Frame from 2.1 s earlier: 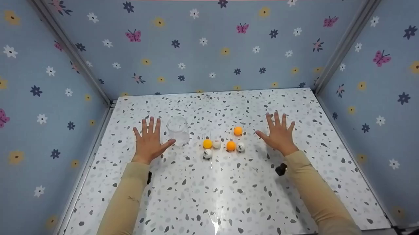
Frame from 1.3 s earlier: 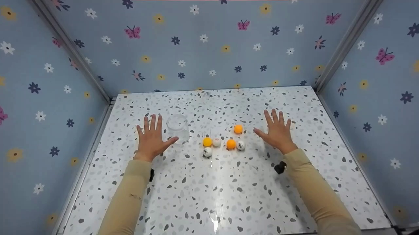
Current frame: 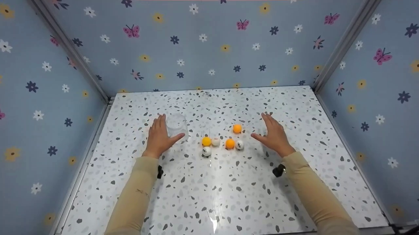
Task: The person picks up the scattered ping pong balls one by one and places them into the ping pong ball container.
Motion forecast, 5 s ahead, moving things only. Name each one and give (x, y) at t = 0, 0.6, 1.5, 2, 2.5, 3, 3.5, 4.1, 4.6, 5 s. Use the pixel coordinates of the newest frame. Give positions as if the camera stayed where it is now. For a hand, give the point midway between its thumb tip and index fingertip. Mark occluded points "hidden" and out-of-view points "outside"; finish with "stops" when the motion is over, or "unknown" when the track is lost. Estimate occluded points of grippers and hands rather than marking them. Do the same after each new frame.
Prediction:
clear plastic container: (177, 128) (177, 128) (178, 128) (181, 124) (186, 125) (193, 129) (201, 134) (208, 140) (213, 147) (215, 154)
left hand: (169, 121) (171, 121) (174, 121) (178, 119) (183, 120) (190, 124) (198, 130) (205, 136) (211, 143) (213, 149)
right hand: (252, 121) (250, 124) (249, 127) (247, 127) (246, 128) (243, 129) (240, 132) (239, 133) (238, 135) (236, 137)

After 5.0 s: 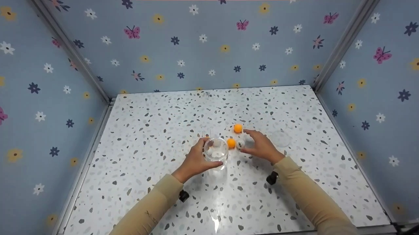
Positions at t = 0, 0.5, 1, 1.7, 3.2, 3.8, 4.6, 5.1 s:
clear plastic container: (216, 153) (218, 161) (218, 165) stops
white ping pong ball with black logo: (240, 145) (240, 145) (240, 145) (240, 144) (242, 138) (242, 134) stops
left hand: (214, 149) (215, 157) (216, 160) stops

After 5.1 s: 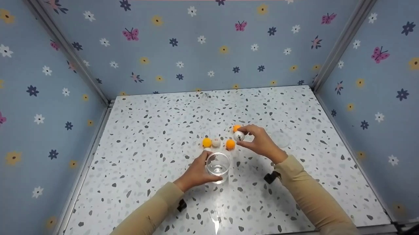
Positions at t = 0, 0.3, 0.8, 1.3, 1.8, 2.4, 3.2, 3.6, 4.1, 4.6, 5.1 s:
white ping pong ball with black logo: (239, 136) (238, 138) (232, 145) (227, 153) (222, 159) (219, 162) (218, 164) (217, 164) (218, 169) stops
right hand: (232, 134) (231, 137) (226, 144) (221, 151) (217, 158) (213, 161) (210, 162) (212, 163) (213, 165) (213, 163) (216, 154)

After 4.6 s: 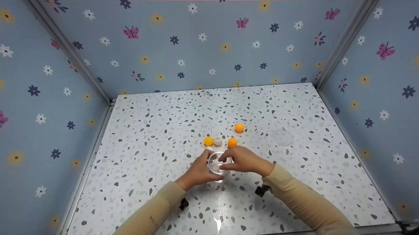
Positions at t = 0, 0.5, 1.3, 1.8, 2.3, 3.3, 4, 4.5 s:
right hand: (215, 162) (217, 153) (224, 142) (226, 139) (228, 138) (227, 139) stops

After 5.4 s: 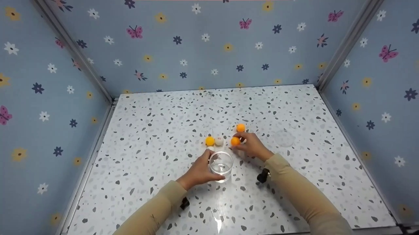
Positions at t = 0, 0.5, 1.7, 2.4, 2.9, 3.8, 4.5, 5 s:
orange ping pong ball: (235, 142) (236, 139) (236, 140) (230, 148) (227, 154) (223, 160) (220, 164) (223, 173)
right hand: (228, 140) (230, 137) (229, 138) (224, 146) (220, 153) (216, 159) stops

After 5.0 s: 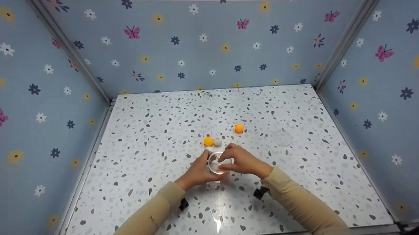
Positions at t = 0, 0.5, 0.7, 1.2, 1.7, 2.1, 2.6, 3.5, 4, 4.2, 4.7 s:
right hand: (214, 162) (213, 162) (213, 162) (216, 154) (224, 144) (229, 138) (234, 131) (236, 121) (237, 120) (235, 122) (234, 124)

